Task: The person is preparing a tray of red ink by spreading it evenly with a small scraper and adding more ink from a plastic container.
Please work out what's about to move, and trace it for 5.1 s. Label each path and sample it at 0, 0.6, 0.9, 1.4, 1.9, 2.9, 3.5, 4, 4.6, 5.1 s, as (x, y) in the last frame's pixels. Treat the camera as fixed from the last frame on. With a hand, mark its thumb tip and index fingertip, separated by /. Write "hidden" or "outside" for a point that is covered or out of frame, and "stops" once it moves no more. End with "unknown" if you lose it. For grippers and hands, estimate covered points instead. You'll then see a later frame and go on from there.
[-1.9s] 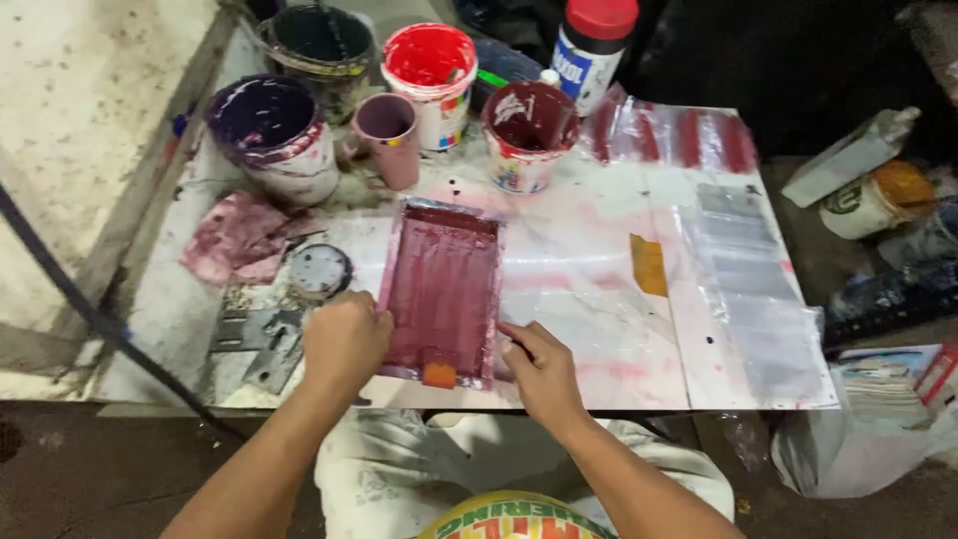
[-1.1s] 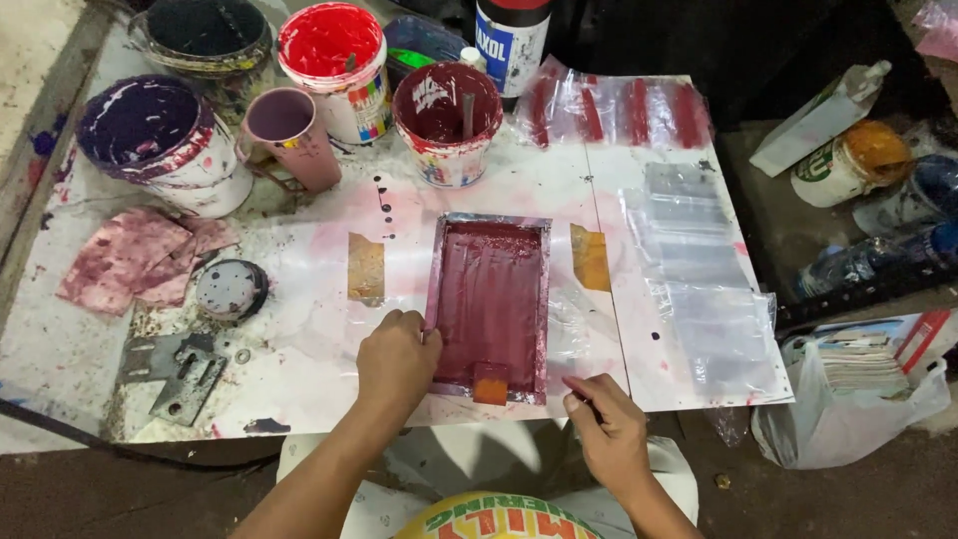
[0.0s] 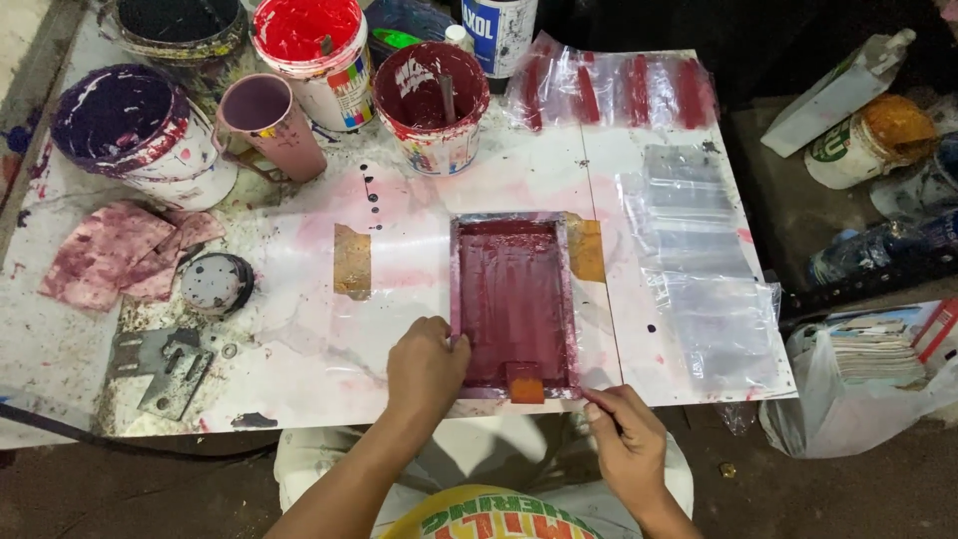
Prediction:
rectangular framed tray of red ink: (513, 307) (552, 312) (540, 310) (468, 310) (532, 314) (550, 317) stops
small orange scraper: (525, 386) (567, 389) (553, 390) (483, 391) (545, 393) (562, 398) (568, 405) stops
left hand: (458, 340)/(449, 348) (493, 343)/(487, 354) (480, 343)/(474, 357) (414, 347)/(402, 364) (476, 345)/(467, 358) (492, 351)/(483, 361) (497, 356)/(488, 369) stops
right hand: (591, 407)/(584, 388) (635, 405)/(625, 394) (633, 401)/(622, 389) (602, 385)/(596, 367) (612, 384)/(601, 374) (627, 386)/(617, 376) (632, 389)/(621, 384) stops

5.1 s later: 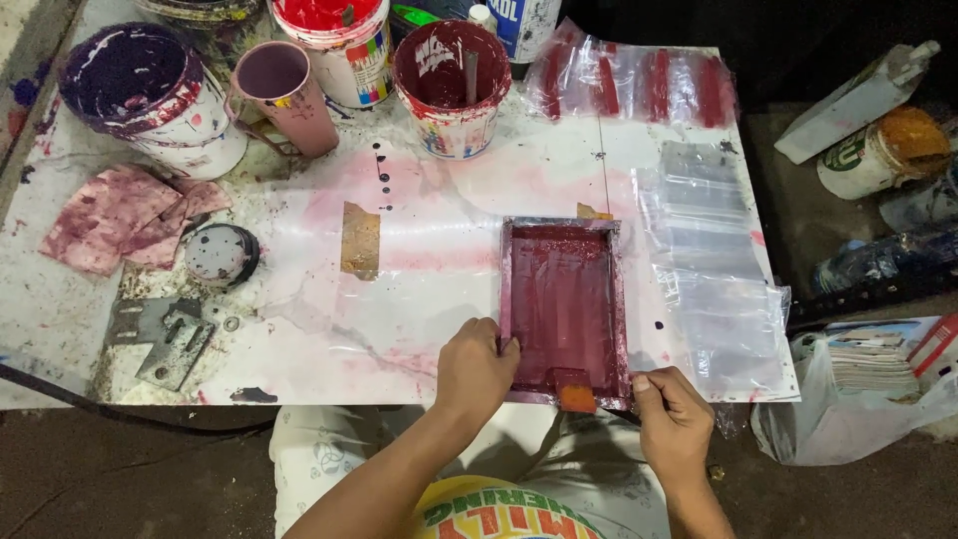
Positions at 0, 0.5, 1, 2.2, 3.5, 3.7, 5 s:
left hand: (508, 342)/(498, 353) (507, 345)/(496, 356) (509, 346)/(497, 359) (509, 347)/(498, 360) (514, 349)/(499, 358) (516, 350)/(497, 360) (526, 377)/(502, 341)

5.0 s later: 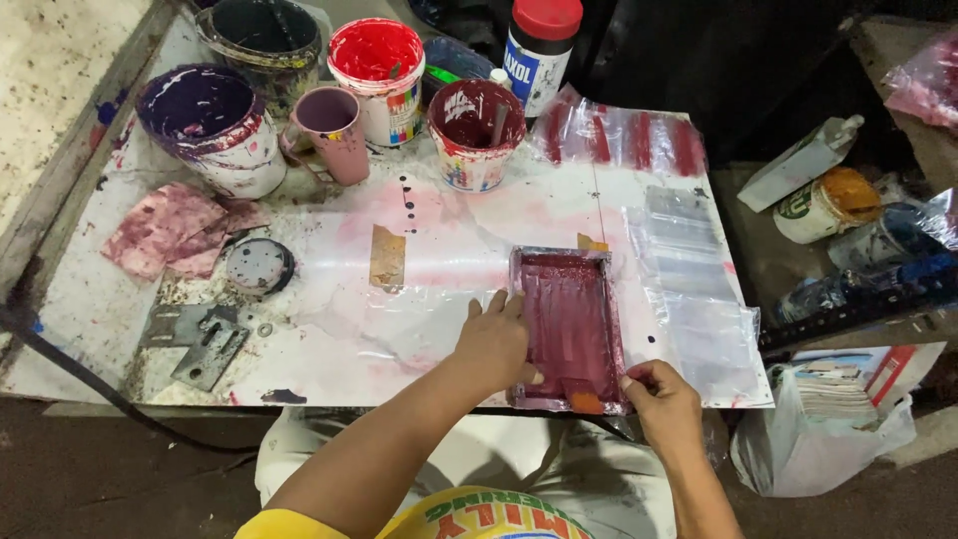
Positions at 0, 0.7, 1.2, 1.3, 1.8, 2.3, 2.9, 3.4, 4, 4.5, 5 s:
small orange scraper: (584, 400) (584, 400) (578, 332) (577, 320) (571, 261) (571, 346) (572, 375) (581, 287) (571, 282) (586, 272) (569, 278)
left hand: (539, 382)/(515, 352) (536, 412)/(529, 316) (534, 412)/(522, 325) stops
right hand: (626, 381)/(624, 382) (615, 383)/(616, 367) (585, 390)/(583, 379) (590, 384)/(592, 384) (575, 264)/(580, 261) (575, 343)/(584, 342) (576, 362)/(571, 367) (576, 297)/(581, 281) (571, 286)/(579, 286) (577, 279)/(591, 272) (566, 281)/(571, 278)

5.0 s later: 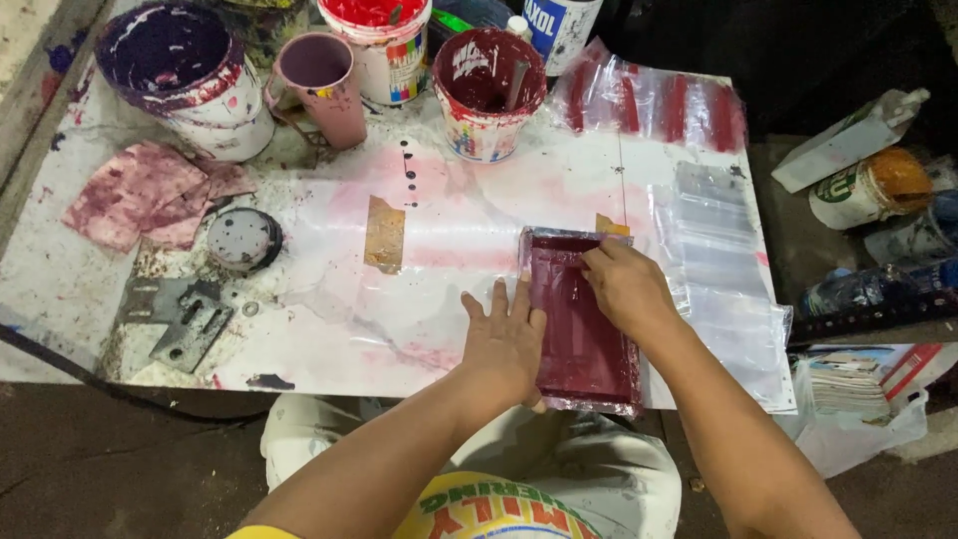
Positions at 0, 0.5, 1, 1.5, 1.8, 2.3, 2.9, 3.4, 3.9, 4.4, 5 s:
small orange scraper: (585, 265) (588, 397) (603, 268) (590, 274) (603, 262) (575, 270) (587, 377) (593, 274) (596, 274) (588, 262) (597, 274)
right hand: (581, 269)/(588, 265) (594, 393)/(590, 392) (599, 276)/(603, 261) (589, 279)/(597, 276) (602, 269)/(608, 256) (578, 273)/(583, 274) (585, 373)/(593, 377) (593, 278)/(599, 272) (587, 277)/(599, 279) (593, 264)/(592, 257) (591, 380)/(597, 389)

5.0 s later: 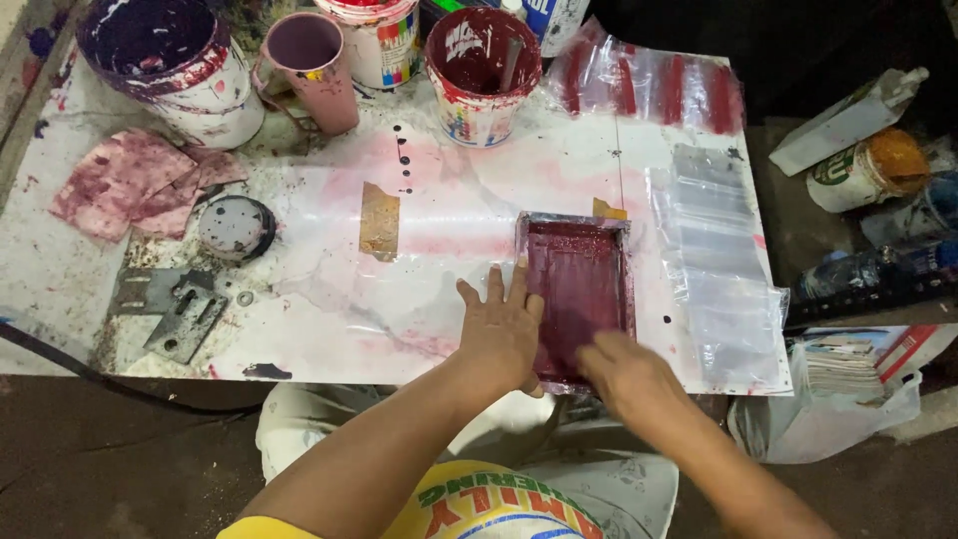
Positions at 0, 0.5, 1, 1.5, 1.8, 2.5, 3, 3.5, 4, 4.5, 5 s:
small orange scraper: (594, 258) (602, 267) (588, 253) (595, 249) (583, 242) (581, 366) (601, 250) (592, 257) (595, 252) (576, 245) (581, 367)
right hand: (588, 363)/(594, 372) (599, 269)/(609, 251) (588, 257)/(592, 250) (590, 258)/(595, 243) (588, 245)/(587, 238) (581, 366)/(595, 372) (600, 259)/(604, 247) (586, 265)/(597, 257) (591, 264)/(601, 248) (580, 248)/(580, 245) (583, 367)/(577, 365)

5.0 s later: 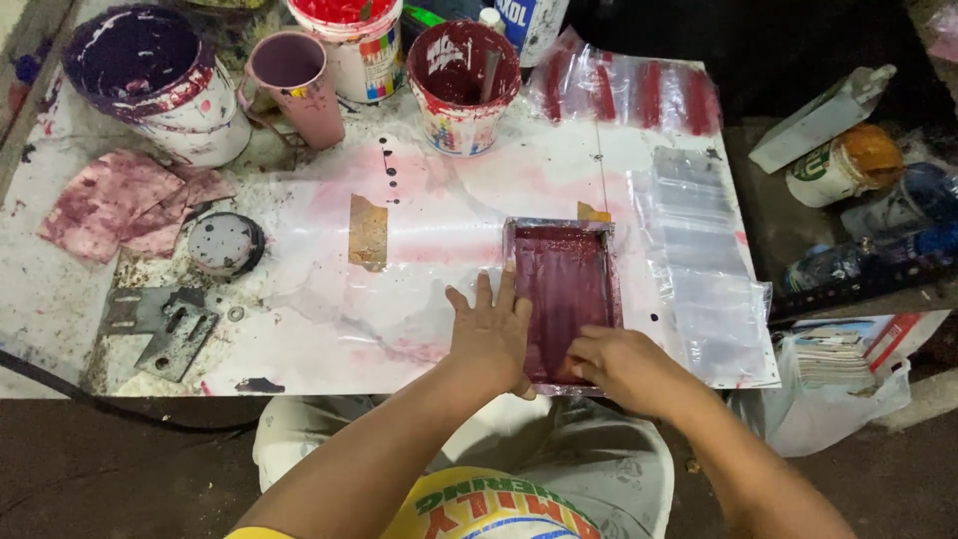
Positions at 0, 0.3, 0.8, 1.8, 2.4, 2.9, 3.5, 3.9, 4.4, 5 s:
small orange scraper: (572, 365) (582, 291) (575, 247) (549, 238) (571, 371) (569, 244) (576, 378) (581, 326) (579, 227) (576, 248)
right hand: (574, 366)/(568, 364) (587, 289)/(581, 284) (573, 255)/(583, 244) (552, 239)/(552, 237) (571, 372)/(574, 375) (573, 243)/(573, 238) (581, 378)/(579, 381) (587, 321)/(579, 322) (591, 227)/(591, 211) (575, 246)/(572, 244)

